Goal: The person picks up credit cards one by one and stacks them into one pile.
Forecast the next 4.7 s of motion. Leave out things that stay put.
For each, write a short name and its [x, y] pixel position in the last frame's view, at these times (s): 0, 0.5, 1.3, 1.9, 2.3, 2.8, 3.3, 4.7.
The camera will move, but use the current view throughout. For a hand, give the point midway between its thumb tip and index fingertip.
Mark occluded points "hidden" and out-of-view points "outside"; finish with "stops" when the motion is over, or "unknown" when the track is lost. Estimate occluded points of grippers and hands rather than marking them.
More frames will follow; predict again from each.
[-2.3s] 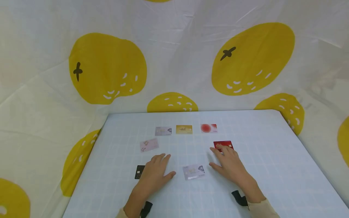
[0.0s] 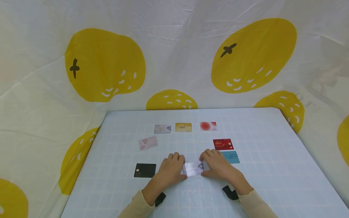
lavender card: [194, 168] [193, 169] [192, 163] [187, 149] [184, 140] stops
left hand: [185, 172] [185, 171] [182, 163] [177, 148] [174, 138] [174, 139] [174, 139] [165, 152]
right hand: [200, 170] [201, 168] [200, 160] [196, 147] [192, 137] [190, 138] [190, 139] [190, 149]

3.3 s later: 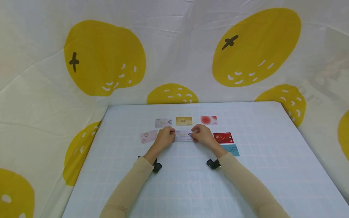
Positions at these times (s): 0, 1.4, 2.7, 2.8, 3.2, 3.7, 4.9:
left hand: [174, 133] [165, 146] [137, 164] [137, 164] [137, 165] [136, 166] [134, 163]
right hand: [191, 134] [190, 143] [153, 164] [153, 164] [154, 165] [154, 165] [154, 162]

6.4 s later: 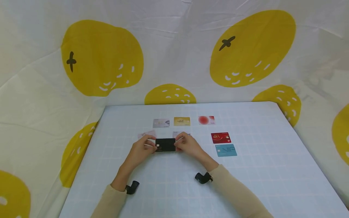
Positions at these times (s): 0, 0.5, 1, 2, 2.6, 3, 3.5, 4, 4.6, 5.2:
black card: [165, 145] [178, 136] stops
left hand: [155, 145] [169, 136] [170, 133] [171, 133] [172, 133] [170, 135] [158, 138] [141, 137] [133, 134] [134, 132]
right hand: [175, 143] [188, 135] [191, 132] [189, 133] [189, 134] [190, 134] [183, 136] [170, 133] [156, 129] [154, 128]

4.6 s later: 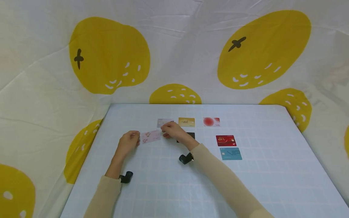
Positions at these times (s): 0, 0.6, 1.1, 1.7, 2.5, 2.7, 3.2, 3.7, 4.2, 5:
pink floral card: [151, 136] [151, 136] [152, 136] [153, 136] [163, 133] [169, 132] [183, 133] [186, 135] stops
left hand: [137, 133] [138, 131] [138, 131] [138, 131] [148, 128] [155, 127] [170, 127] [174, 129] stops
right hand: [161, 129] [158, 128] [158, 128] [162, 127] [175, 124] [182, 124] [196, 125] [200, 128] [199, 129] [198, 130]

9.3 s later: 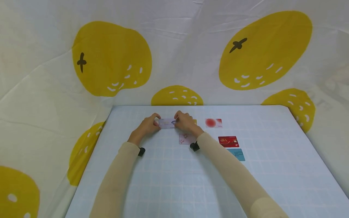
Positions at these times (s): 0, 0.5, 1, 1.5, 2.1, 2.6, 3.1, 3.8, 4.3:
lavender card: [167, 124] [166, 123] [173, 122] [183, 126] [189, 133] [189, 135] [189, 137] stops
left hand: [159, 124] [159, 123] [164, 121] [172, 126] [178, 133] [180, 136] [180, 137] stops
right hand: [174, 122] [174, 120] [181, 119] [192, 123] [197, 131] [197, 133] stops

